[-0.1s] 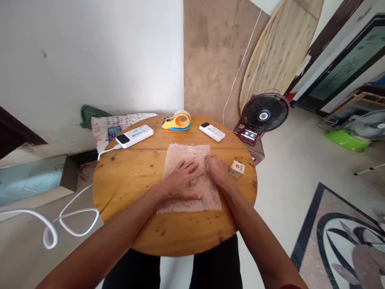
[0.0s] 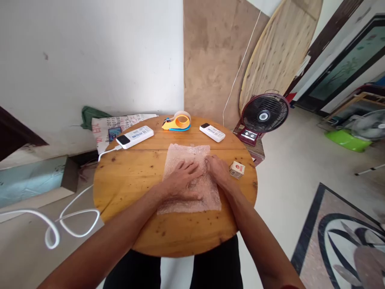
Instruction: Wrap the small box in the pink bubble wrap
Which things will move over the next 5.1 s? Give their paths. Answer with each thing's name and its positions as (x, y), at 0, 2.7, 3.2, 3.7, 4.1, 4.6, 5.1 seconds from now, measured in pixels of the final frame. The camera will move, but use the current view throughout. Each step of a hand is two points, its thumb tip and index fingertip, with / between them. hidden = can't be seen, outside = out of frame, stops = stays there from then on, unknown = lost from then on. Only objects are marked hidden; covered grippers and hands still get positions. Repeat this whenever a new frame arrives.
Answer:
small beige box with red logo: (237, 169) (191, 178) stops
right hand: (208, 162)/(206, 162) (193, 187)/(188, 168) (192, 189)/(189, 167) unknown

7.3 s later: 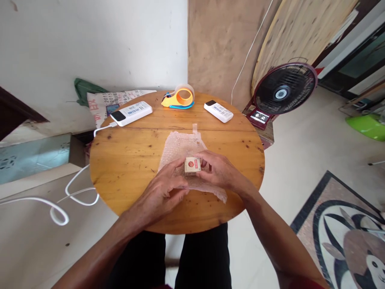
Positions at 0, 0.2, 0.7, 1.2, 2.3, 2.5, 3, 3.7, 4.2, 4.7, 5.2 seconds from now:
small beige box with red logo: (192, 165) (192, 168) (194, 170) (196, 174) hidden hidden hidden hidden hidden hidden hidden
pink bubble wrap sheet: (189, 162) (188, 163) (189, 158) (194, 161) (189, 159) (186, 160) (188, 160) (194, 157) (198, 155) (202, 164) (203, 164)
left hand: (184, 188)/(188, 190) (184, 184)/(187, 185) (192, 165)/(192, 165) (194, 170)/(192, 172) (175, 165)/(174, 162) (171, 166)/(165, 160) (174, 167)/(166, 167) (191, 163)/(184, 168) (192, 176)/(199, 178) (192, 179)/(200, 180) (192, 179)/(199, 183)
right hand: (199, 174)/(190, 162) (198, 174)/(189, 160) (208, 173)/(204, 167) (204, 171)/(209, 173) (198, 178)/(191, 172) (197, 178)/(191, 173) (198, 177)/(186, 172) (199, 176)/(189, 171) (199, 181)/(195, 166) (213, 180)/(214, 165) (212, 175)/(217, 162)

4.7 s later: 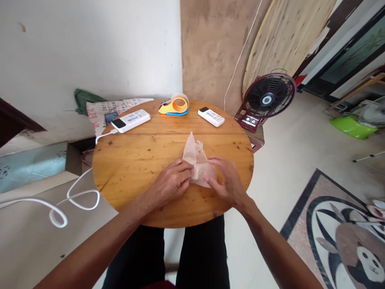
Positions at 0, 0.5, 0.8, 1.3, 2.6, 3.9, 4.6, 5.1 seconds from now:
pink bubble wrap sheet: (197, 164) (198, 164) (198, 164) (193, 159) stops
left hand: (188, 176)/(196, 178) (188, 177)/(195, 180) (187, 177)/(193, 181) (188, 178)/(192, 183) (189, 172)/(185, 178) (188, 171)/(189, 172) (191, 170)/(198, 168) (190, 171)/(198, 169)
right hand: (206, 177)/(207, 163) (207, 173)/(211, 162) (207, 171)/(207, 164) (197, 163)/(200, 156) (203, 167)/(203, 156) (199, 157)/(196, 160) (203, 150)/(204, 147) (192, 149)/(194, 151)

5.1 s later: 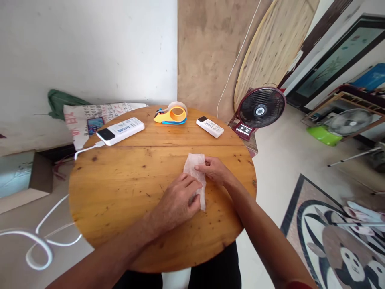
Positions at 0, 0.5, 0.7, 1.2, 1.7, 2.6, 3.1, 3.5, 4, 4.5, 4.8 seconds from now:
pink bubble wrap sheet: (196, 176) (192, 171) (192, 170) (194, 179) (197, 195) (193, 200) (192, 186) (189, 182) (189, 182) (188, 184) (187, 186)
left hand: (195, 195)/(204, 191) (191, 187)/(197, 185) (192, 187)/(196, 186) (191, 187)/(186, 171) (192, 190)/(190, 188) (183, 204)/(194, 194) (194, 187)/(194, 185) (194, 187)/(194, 173) (191, 185)/(191, 173) stops
right hand: (195, 167)/(196, 167) (190, 162)/(195, 164) (191, 163)/(194, 164) (199, 181)/(199, 180) (202, 195)/(196, 192) (204, 204)/(191, 197) (196, 180)/(195, 185) (195, 176)/(187, 172) (190, 187)/(189, 175) stops

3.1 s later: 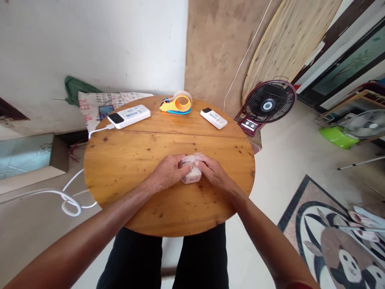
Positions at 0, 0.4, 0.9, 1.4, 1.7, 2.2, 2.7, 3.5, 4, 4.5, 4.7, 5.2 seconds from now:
small beige box with red logo: hidden (191, 169) (189, 168) (188, 169) (187, 168) (186, 166) (186, 164) (189, 162) stops
pink bubble wrap sheet: (192, 169) (190, 165) (189, 165) (188, 166) (187, 167) (186, 166) (186, 164) (188, 163) (185, 162) (187, 162) stops
left hand: (193, 169)/(193, 168) (193, 168)/(195, 158) (191, 166)/(192, 157) (192, 164)/(192, 159) (192, 164)/(192, 159) (191, 161)/(192, 158) (191, 156)/(192, 159) (188, 155)/(188, 148) (188, 155)/(188, 149) (179, 152)/(178, 146) (181, 154)/(180, 149) (188, 160)/(182, 157)
right hand: (196, 163)/(194, 168) (195, 159)/(188, 156) (189, 169)/(189, 159) (190, 168)/(189, 158) (191, 168)/(189, 157) (191, 167)/(189, 158) (189, 169)/(189, 154) (188, 169)/(191, 156) (188, 168)/(188, 161) (187, 171)/(193, 151) (188, 170)/(193, 153) (200, 152)/(201, 145)

